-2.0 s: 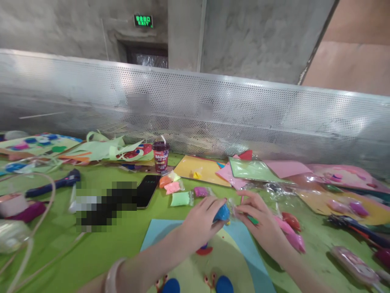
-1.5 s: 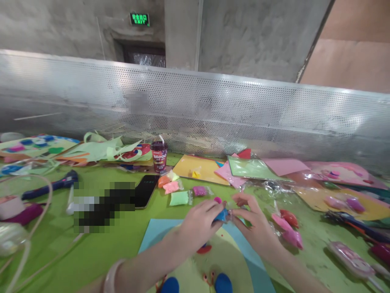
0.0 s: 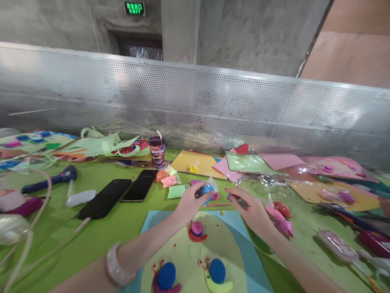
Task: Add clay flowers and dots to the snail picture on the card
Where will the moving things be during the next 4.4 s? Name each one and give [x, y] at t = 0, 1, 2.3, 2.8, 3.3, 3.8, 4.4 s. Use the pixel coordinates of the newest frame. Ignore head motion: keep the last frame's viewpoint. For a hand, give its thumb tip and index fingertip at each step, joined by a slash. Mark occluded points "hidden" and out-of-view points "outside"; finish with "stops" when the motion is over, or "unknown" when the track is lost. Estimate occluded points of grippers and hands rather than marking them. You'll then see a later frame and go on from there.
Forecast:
bag of blue clay: [208, 190] [211, 194] [223, 201] [271, 193] [326, 183] stops
small bit of blue clay: [226, 190] hidden hidden [234, 225] stops
left hand: [214, 191]/[213, 188] [216, 197]/[214, 192] [225, 215]/[223, 188] [212, 200]/[216, 192] [215, 207]/[221, 203] [211, 200]/[217, 199] [221, 202]/[222, 205]
right hand: [232, 196]/[225, 193] [227, 203]/[224, 206] [238, 198]/[243, 209] unknown

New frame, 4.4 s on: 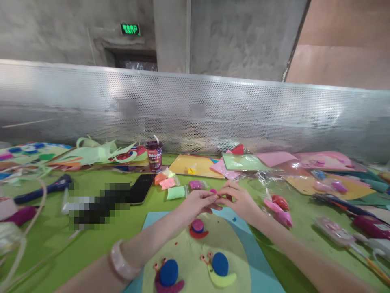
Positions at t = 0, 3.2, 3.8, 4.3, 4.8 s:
small lump of yellow clay: hidden [211, 191] [221, 199] stops
left hand: [220, 196]/[222, 200] [212, 186]/[210, 192] [222, 196]/[220, 203] stops
right hand: [217, 196]/[216, 197] [221, 192]/[218, 188] [225, 199]/[222, 201] stops

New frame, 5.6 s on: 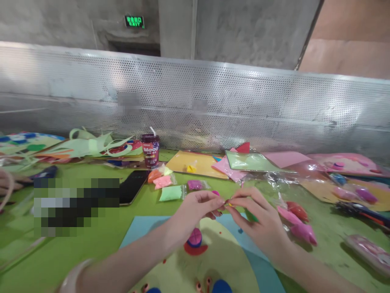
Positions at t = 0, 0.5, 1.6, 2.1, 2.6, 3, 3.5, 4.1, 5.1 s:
small lump of yellow clay: [225, 203] [206, 182] [206, 187] hidden hidden hidden [217, 197] [225, 206] [224, 203]
left hand: [224, 199]/[222, 204] [206, 180]/[205, 187] [209, 182]/[211, 187] [211, 186]/[213, 187] [214, 189]/[214, 189] [213, 188]/[213, 193] [219, 194]/[214, 202] [227, 205]/[219, 212] [226, 202]/[221, 208]
right hand: [232, 204]/[229, 206] [230, 203]/[225, 204] [223, 210]/[222, 212] [224, 215]/[223, 217] [221, 220]/[221, 223] [223, 220]/[215, 219] [225, 206]/[220, 200] [225, 211]/[222, 209] [230, 207]/[223, 204]

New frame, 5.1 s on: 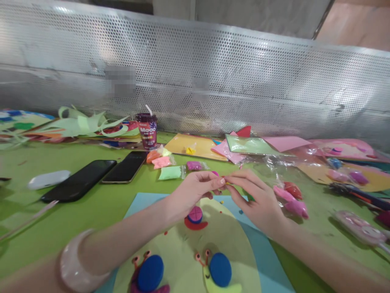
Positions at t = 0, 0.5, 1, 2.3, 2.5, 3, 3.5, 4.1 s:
small lump of yellow clay: [225, 181] [226, 183] [225, 183] [221, 179] [217, 173] hidden hidden [219, 173]
left hand: [227, 180]/[221, 186] [227, 181]/[222, 188] [228, 183]/[221, 189] [223, 174]/[218, 182] [218, 170]/[215, 178] [213, 166]/[213, 172] [216, 169]/[217, 174] [220, 172]/[219, 176]
right hand: [230, 184]/[224, 182] [232, 185]/[226, 184] [228, 186]/[224, 183] [230, 184]/[227, 185] [234, 180]/[226, 179] [228, 195]/[226, 196] [229, 202]/[224, 206] [231, 180]/[223, 173]

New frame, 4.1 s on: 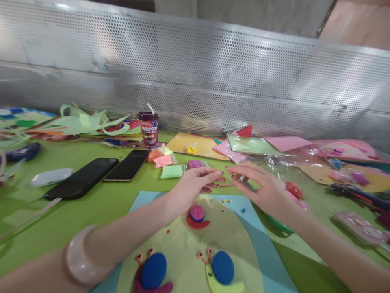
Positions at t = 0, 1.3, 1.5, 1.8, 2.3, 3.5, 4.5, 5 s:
small lump of yellow clay: [222, 173] [229, 182] [229, 182] [230, 185] [230, 186] [229, 184] hidden hidden
left hand: [223, 172]/[222, 176] [230, 180]/[226, 186] [230, 180]/[226, 187] [230, 180]/[225, 188] [231, 182]/[226, 190] [229, 179]/[224, 187] [221, 168]/[217, 176] [222, 170]/[219, 178]
right hand: [233, 179]/[225, 172] [233, 186]/[225, 181] [234, 185]/[225, 184] [232, 185]/[232, 187] [232, 186]/[231, 189] [232, 185]/[229, 187] [222, 200]/[220, 201] [216, 202]/[214, 204]

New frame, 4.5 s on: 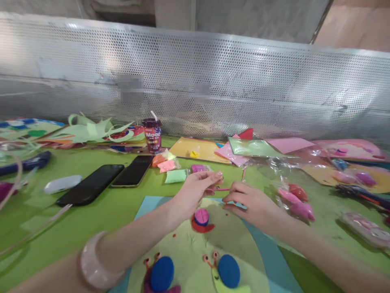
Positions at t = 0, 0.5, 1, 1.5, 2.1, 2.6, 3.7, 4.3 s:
left hand: [223, 172]/[219, 180] [225, 174]/[221, 182] [225, 175]/[222, 182] [225, 175]/[223, 183] [233, 185]/[226, 192] [231, 182]/[227, 189] [233, 186]/[229, 192] [230, 181]/[232, 186]
right hand: [226, 204]/[224, 205] [219, 206]/[218, 208] [220, 205]/[221, 205] [223, 201]/[221, 204] [234, 189]/[231, 190] [238, 188]/[232, 188] [235, 189]/[230, 189] [242, 187]/[229, 182]

